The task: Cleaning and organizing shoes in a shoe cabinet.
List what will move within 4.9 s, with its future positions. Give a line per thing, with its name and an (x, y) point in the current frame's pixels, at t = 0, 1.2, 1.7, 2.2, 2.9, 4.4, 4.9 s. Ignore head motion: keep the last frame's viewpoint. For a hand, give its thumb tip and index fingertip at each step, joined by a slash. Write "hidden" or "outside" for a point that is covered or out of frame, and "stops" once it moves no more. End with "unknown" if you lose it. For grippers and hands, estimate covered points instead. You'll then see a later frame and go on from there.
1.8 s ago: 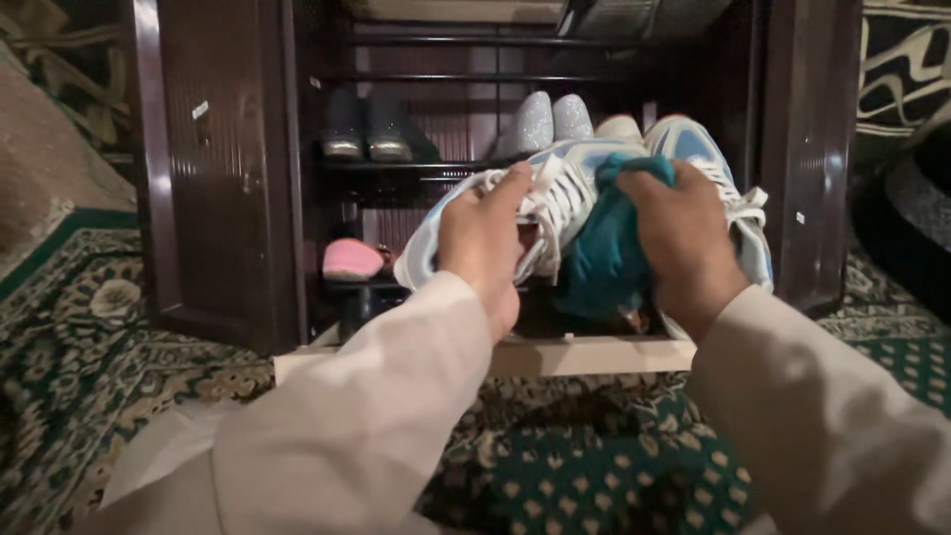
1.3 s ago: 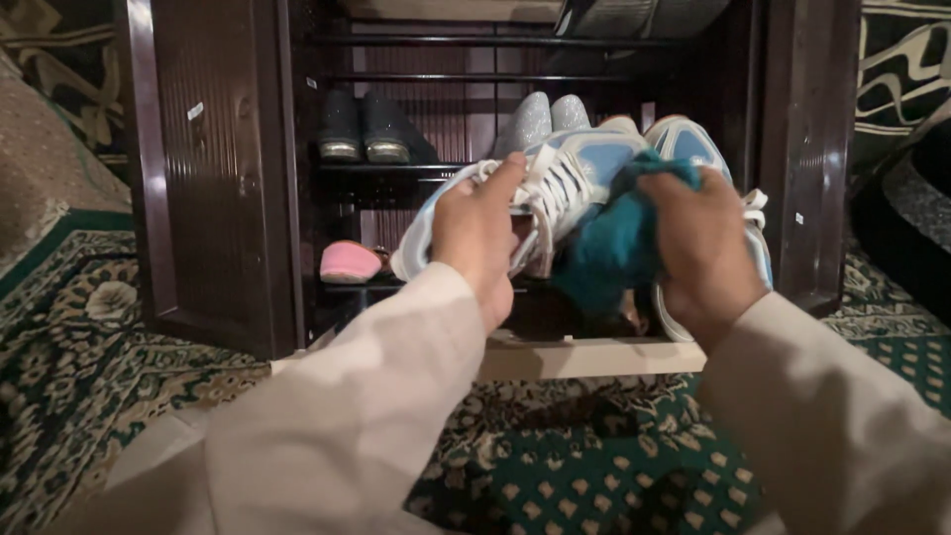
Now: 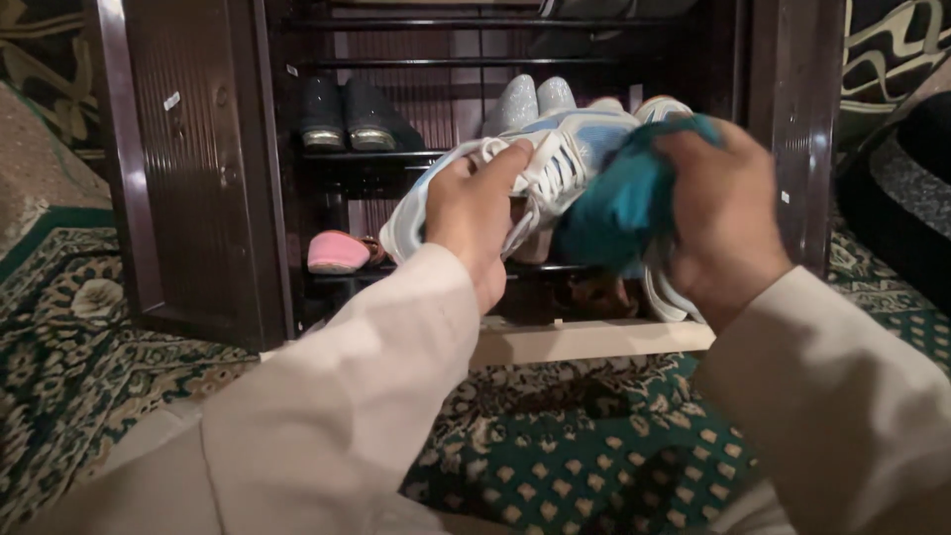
blue and white sneaker: (523, 181) (484, 196) (478, 197) (478, 199) (481, 201) (481, 200) (510, 210)
teal cleaning cloth: (624, 201) (601, 192) (593, 201) (601, 183) (594, 205) (623, 241) (614, 234)
left hand: (521, 142)/(528, 149) (546, 183)/(544, 186) (557, 208)/(552, 205) (568, 223)/(555, 218) (567, 234)/(554, 222) (546, 202)/(535, 197) (516, 185)/(517, 184)
right hand: (673, 133)/(657, 131) (593, 108)/(573, 119) (553, 127)/(554, 139) (564, 107)/(561, 109) (535, 162)/(510, 138) (602, 206)/(576, 173) (623, 196)/(624, 164)

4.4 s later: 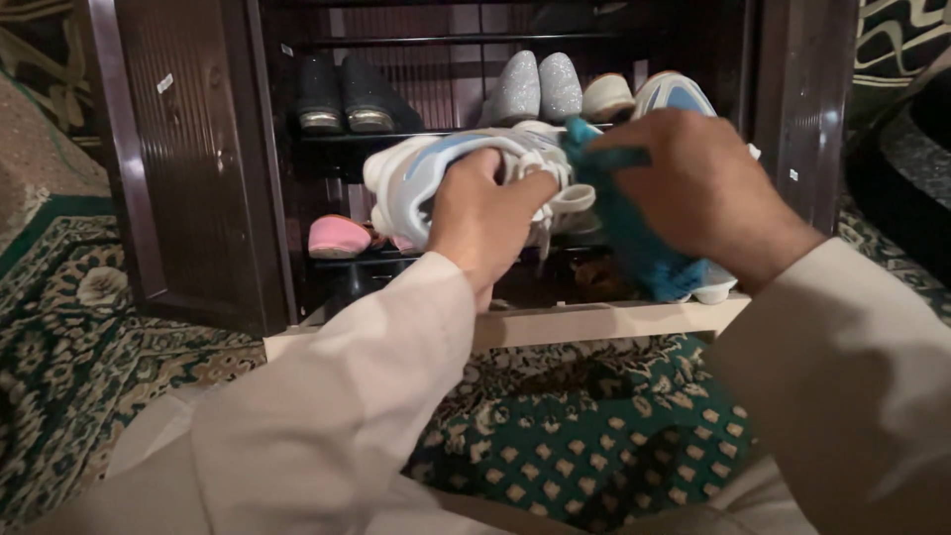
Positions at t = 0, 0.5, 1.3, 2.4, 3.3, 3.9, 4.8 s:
blue and white sneaker: (483, 175) (513, 186) (538, 169) (535, 171) (546, 234) (534, 246) (531, 244)
teal cleaning cloth: (632, 215) (622, 209) (571, 270) (578, 349) (590, 351) (594, 349) (598, 358)
left hand: (551, 175)/(539, 171) (519, 158)/(521, 158) (476, 137)/(508, 130) (476, 161)/(494, 152) (515, 203)/(500, 185) (563, 224)/(565, 221) (585, 236)/(568, 238)
right hand: (610, 179)/(582, 145) (632, 168)/(633, 134) (560, 202)/(558, 193) (531, 298)/(560, 277) (564, 287)/(559, 291) (573, 283)/(572, 298) (568, 269)/(577, 259)

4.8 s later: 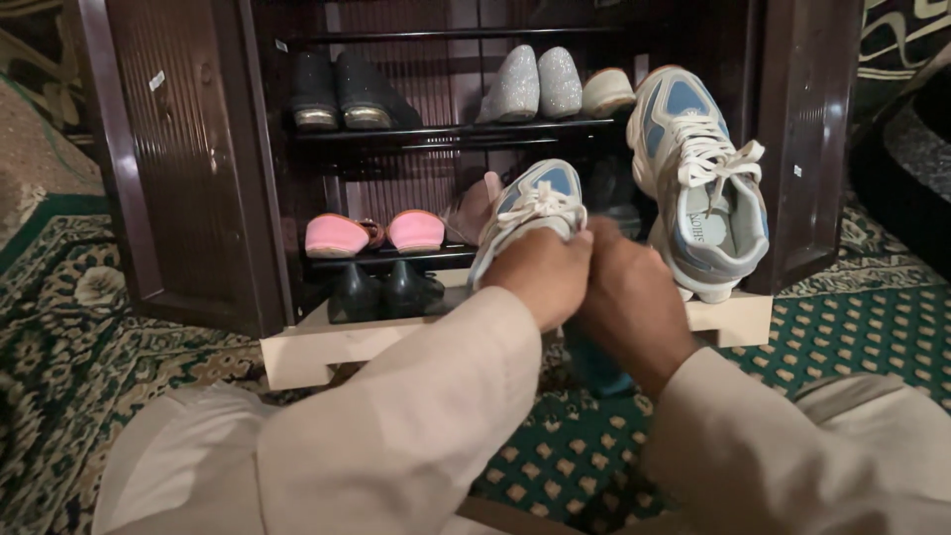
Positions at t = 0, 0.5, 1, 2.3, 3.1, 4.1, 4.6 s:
blue and white sneaker: (529, 238) (534, 241) (534, 230) (532, 223) (554, 160) (576, 139) (584, 142)
teal cleaning cloth: (597, 354) (590, 351) (589, 340) (585, 342) (616, 231) (632, 244) (636, 224)
left hand: (585, 230)/(567, 232) (569, 214)/(582, 237) (528, 208)/(539, 192) (517, 203)/(524, 202) (518, 139)/(528, 139) (541, 122)/(552, 118) (546, 116)/(558, 110)
right hand: (567, 264)/(577, 253) (564, 248)/(574, 213) (564, 241)/(572, 213) (558, 259)/(562, 215) (612, 192)/(605, 162) (609, 155)/(597, 170) (635, 135)/(626, 153)

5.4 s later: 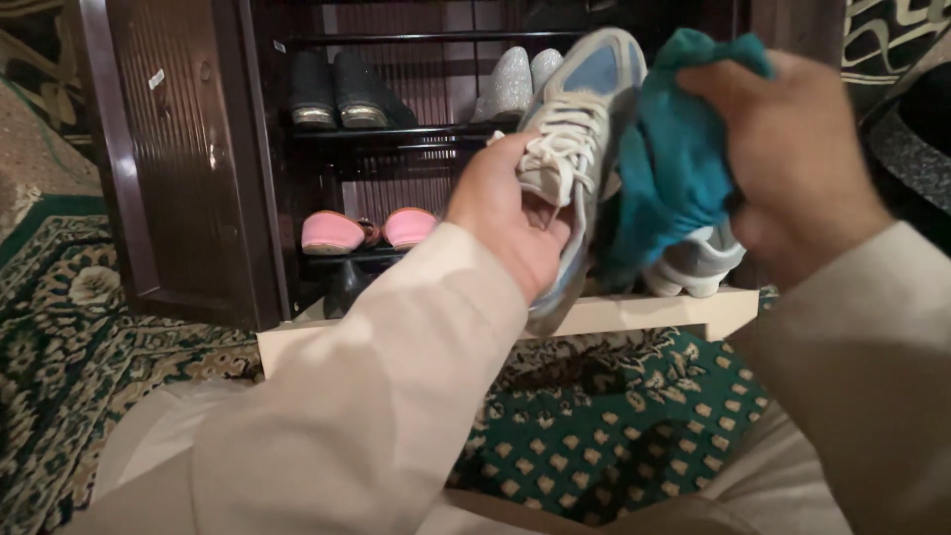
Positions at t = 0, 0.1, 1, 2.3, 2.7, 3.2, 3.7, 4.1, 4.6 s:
blue and white sneaker: (572, 160) (576, 161) (571, 161) (510, 186) (546, 179) (546, 157) (535, 135) (534, 127) (570, 169)
blue and white sneaker: (694, 223) (694, 223) (694, 223) (694, 223) (694, 223) (694, 223) (694, 223) (694, 223) (712, 162)
teal cleaning cloth: (672, 156) (653, 158) (651, 153) (629, 196) (590, 230) (613, 231) (588, 316) (592, 362) (712, 346)
left hand: (534, 129)/(545, 126) (540, 130)/(553, 129) (542, 143)/(554, 145) (560, 165)/(563, 160) (516, 154)/(528, 143) (499, 136)/(517, 131) (485, 119)/(505, 111) (482, 111)/(500, 103) (535, 157)/(543, 155)
right hand: (682, 80)/(666, 84) (656, 97)/(646, 97) (641, 99)/(631, 74) (595, 151)/(574, 128) (585, 190)/(586, 159) (614, 183)/(608, 179) (572, 261)/(574, 245) (563, 303)/(562, 286) (682, 217)/(683, 251)

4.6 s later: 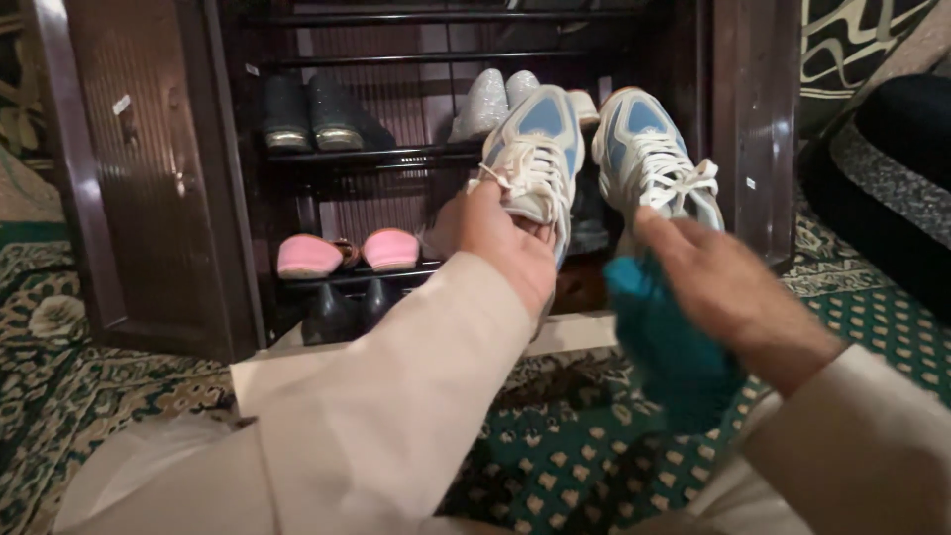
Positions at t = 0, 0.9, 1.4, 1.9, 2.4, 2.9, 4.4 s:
blue and white sneaker: (532, 181) (556, 197) (553, 212) (556, 223) (555, 212) (548, 169) outside
blue and white sneaker: (657, 175) (657, 186) (663, 192) (661, 228) (663, 228) (673, 184) outside
teal cleaning cloth: (669, 349) (671, 363) (653, 353) (643, 409) (631, 402) (618, 379) (417, 91)
left hand: (497, 170)/(505, 168) (567, 171)/(546, 173) (617, 229)/(614, 232) (647, 277)/(603, 266) (622, 269)/(584, 254) (599, 229)/(579, 219) outside
right hand: (635, 227)/(640, 259) (621, 287)/(670, 281) (630, 276)/(645, 272) (619, 326)/(631, 332) (616, 325)/(621, 307) (589, 307)/(617, 252) (363, 18)/outside

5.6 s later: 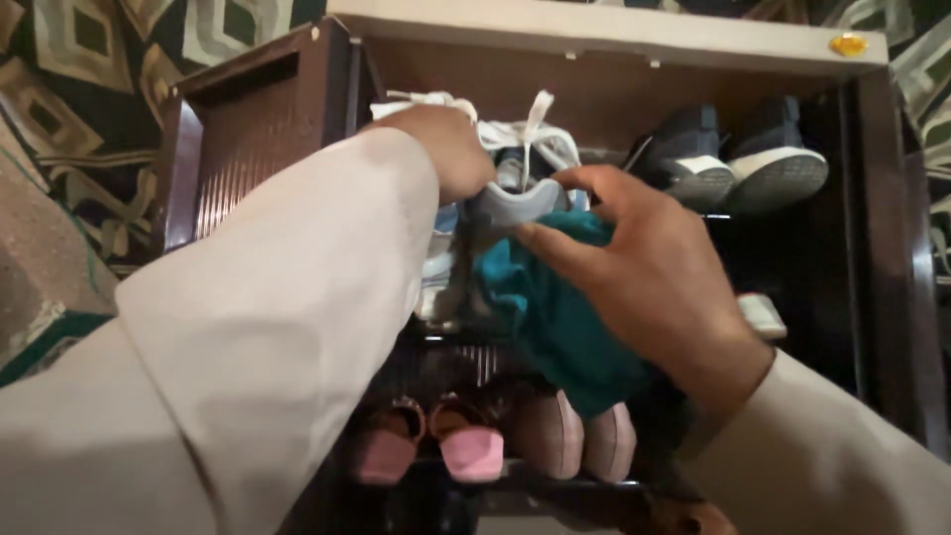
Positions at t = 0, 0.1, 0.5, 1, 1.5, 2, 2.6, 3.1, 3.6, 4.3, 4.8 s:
blue and white sneaker: (434, 186) (430, 186) (440, 171) (451, 175) (446, 180) (413, 161) (425, 161) (438, 155) (425, 140) (434, 142) (436, 152)
blue and white sneaker: (520, 186) (514, 186) (511, 171) (515, 176) (513, 166) (494, 134) (494, 132) (505, 134) (503, 141) (503, 144) (514, 154)
teal cleaning cloth: (557, 309) (545, 299) (543, 299) (490, 295) (517, 253) (517, 223) (524, 213) (533, 180) (543, 215) (533, 244) (564, 291)
left hand: (472, 177)/(468, 173) (467, 166)/(456, 160) (472, 149)/(467, 146) (484, 151)/(475, 133) (501, 149)/(481, 146) (439, 162)/(450, 132) (458, 138)/(462, 134) (467, 117)/(447, 87) (466, 166)/(384, 96) (472, 148)/(401, 102) (518, 267)/(473, 199)
right hand: (521, 229)/(562, 174) (513, 221)/(552, 173) (478, 257)/(535, 149) (454, 268)/(504, 151) (477, 211)/(527, 145) (475, 166)/(519, 110) (479, 158)/(508, 117) (507, 114)/(505, 103) (490, 169)/(533, 109) (498, 186)/(527, 162) (530, 234)/(580, 192)

